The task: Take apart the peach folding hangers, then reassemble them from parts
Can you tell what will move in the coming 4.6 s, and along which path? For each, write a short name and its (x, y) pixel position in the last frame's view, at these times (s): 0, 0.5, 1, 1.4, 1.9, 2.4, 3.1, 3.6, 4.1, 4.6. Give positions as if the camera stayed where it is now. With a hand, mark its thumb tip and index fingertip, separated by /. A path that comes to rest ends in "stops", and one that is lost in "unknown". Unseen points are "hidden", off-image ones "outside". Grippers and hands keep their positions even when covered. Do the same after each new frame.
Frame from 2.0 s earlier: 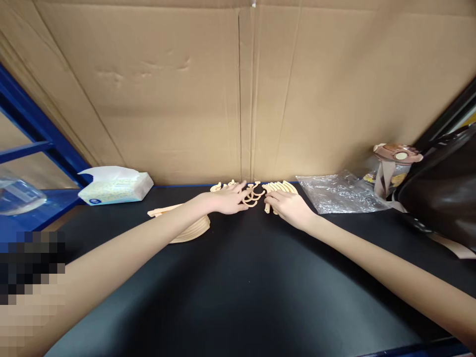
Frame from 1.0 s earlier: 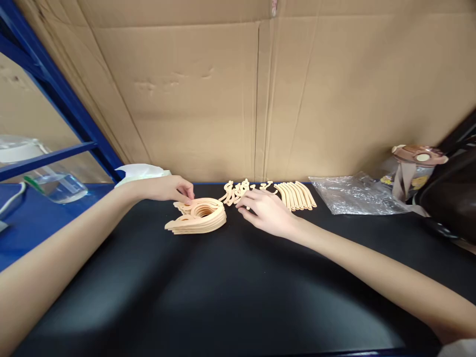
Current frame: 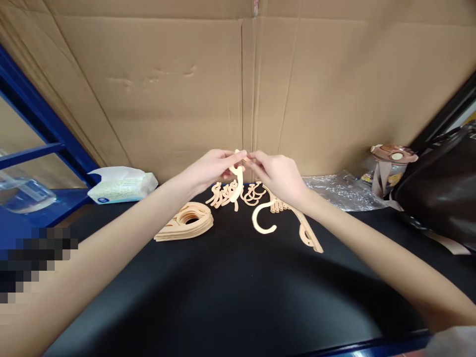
peach folding hanger: (277, 203) (314, 201) (253, 192) (256, 213) (253, 209) (271, 182) (272, 185) (297, 204) (261, 209) (274, 188)
left hand: (249, 156)/(248, 170) (242, 180)/(236, 183) (262, 197)/(261, 197) (264, 221)/(272, 215) (272, 185)/(256, 206) (265, 178)/(263, 189) (266, 180)/(264, 197) (263, 180)/(263, 195) (270, 201)/(267, 214) (267, 183)/(263, 194)
right hand: (250, 164)/(249, 166) (285, 166)/(280, 170) (285, 192)/(291, 188) (271, 199)/(269, 213) (279, 183)/(282, 189) (270, 180)/(268, 183) (282, 183)/(280, 187) (299, 169)/(300, 174) (286, 202)/(285, 203) (275, 185)/(275, 194)

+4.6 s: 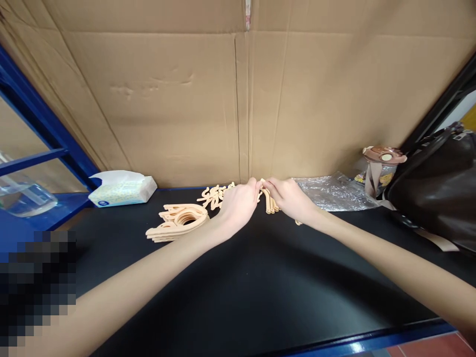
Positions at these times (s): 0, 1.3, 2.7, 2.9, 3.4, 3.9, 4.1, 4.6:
peach folding hanger: (178, 218) (178, 218) (297, 219) (315, 209) (256, 197) (250, 217) (247, 221) (254, 222)
left hand: (259, 184)/(256, 195) (171, 211)/(170, 205) (249, 178)/(244, 194) (234, 174)/(231, 185) (256, 205)/(257, 213) (261, 235)/(271, 219) (260, 238)/(266, 227) (269, 200)/(254, 211)
right hand: (267, 186)/(268, 195) (287, 203)/(279, 204) (264, 187)/(268, 197) (278, 171)/(278, 183) (295, 180)/(300, 180) (279, 208)/(273, 201) (276, 211)/(268, 212) (277, 180)/(281, 185)

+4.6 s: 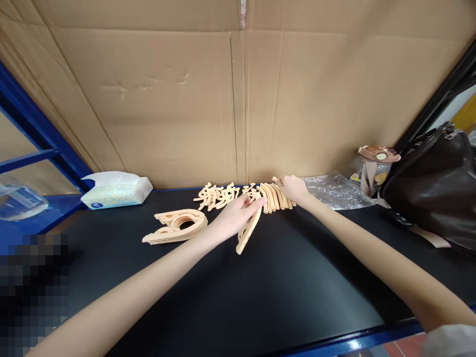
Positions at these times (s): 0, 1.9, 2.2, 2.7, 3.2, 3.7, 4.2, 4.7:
peach folding hanger: (251, 223) (280, 186) (278, 203) (248, 223) (290, 203) (284, 193) hidden hidden
right hand: (274, 180)/(278, 185) (301, 174)/(307, 173) (286, 200)/(286, 195) (269, 216)/(270, 220) (281, 189)/(276, 200) (288, 189)/(282, 189) (285, 201)/(277, 202) (281, 233)/(272, 237)

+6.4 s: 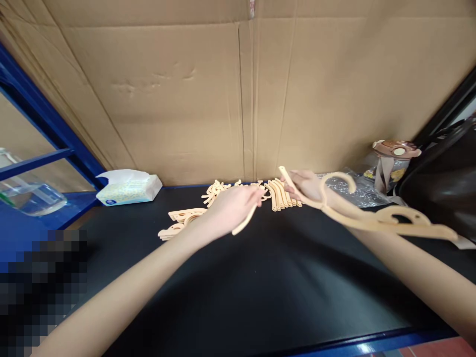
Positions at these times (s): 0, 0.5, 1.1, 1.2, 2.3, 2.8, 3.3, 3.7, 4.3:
peach folding hanger: (278, 209) (264, 198) (273, 220) (273, 222) (262, 209) (255, 200) (291, 168) (291, 181) (306, 191)
left hand: (260, 187)/(255, 204) (255, 187)/(256, 205) (283, 201)/(284, 205) (286, 201)/(288, 205) (265, 175)/(275, 195) (270, 175)/(266, 184) (280, 155)/(257, 181) (272, 157)/(264, 186) (262, 174)/(264, 183)

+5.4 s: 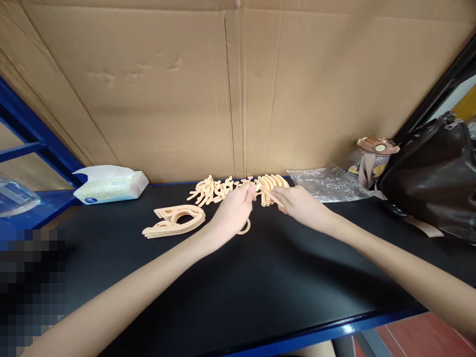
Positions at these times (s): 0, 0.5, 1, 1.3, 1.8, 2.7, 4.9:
peach folding hanger: (262, 190) (291, 177) (282, 180) (287, 180) (288, 183) (288, 186) hidden
peach hanger hook: (245, 227) (245, 227) (245, 227) (246, 219) (246, 208) (240, 204) hidden
pile of peach hanger end pieces: (213, 190) (213, 190) (205, 191) (201, 191) stops
left hand: (255, 189)/(254, 201) (218, 180)/(214, 174) unknown
right hand: (279, 197)/(277, 207) (291, 175)/(287, 181) (284, 179)/(280, 183) (286, 177)/(283, 180) (289, 180)/(291, 185) (289, 182)/(293, 190) unknown

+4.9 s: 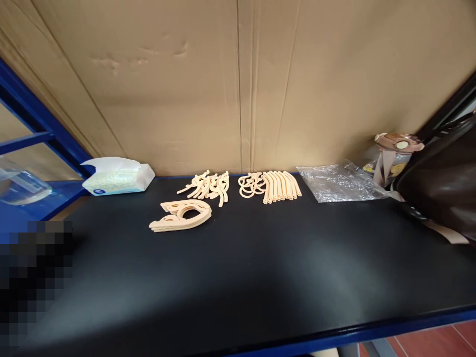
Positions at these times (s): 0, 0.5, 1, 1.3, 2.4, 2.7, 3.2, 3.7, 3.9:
peach folding hanger: (182, 213) (182, 213) (182, 213) (182, 213) (268, 171) (279, 202) (302, 188) (257, 164) (246, 165)

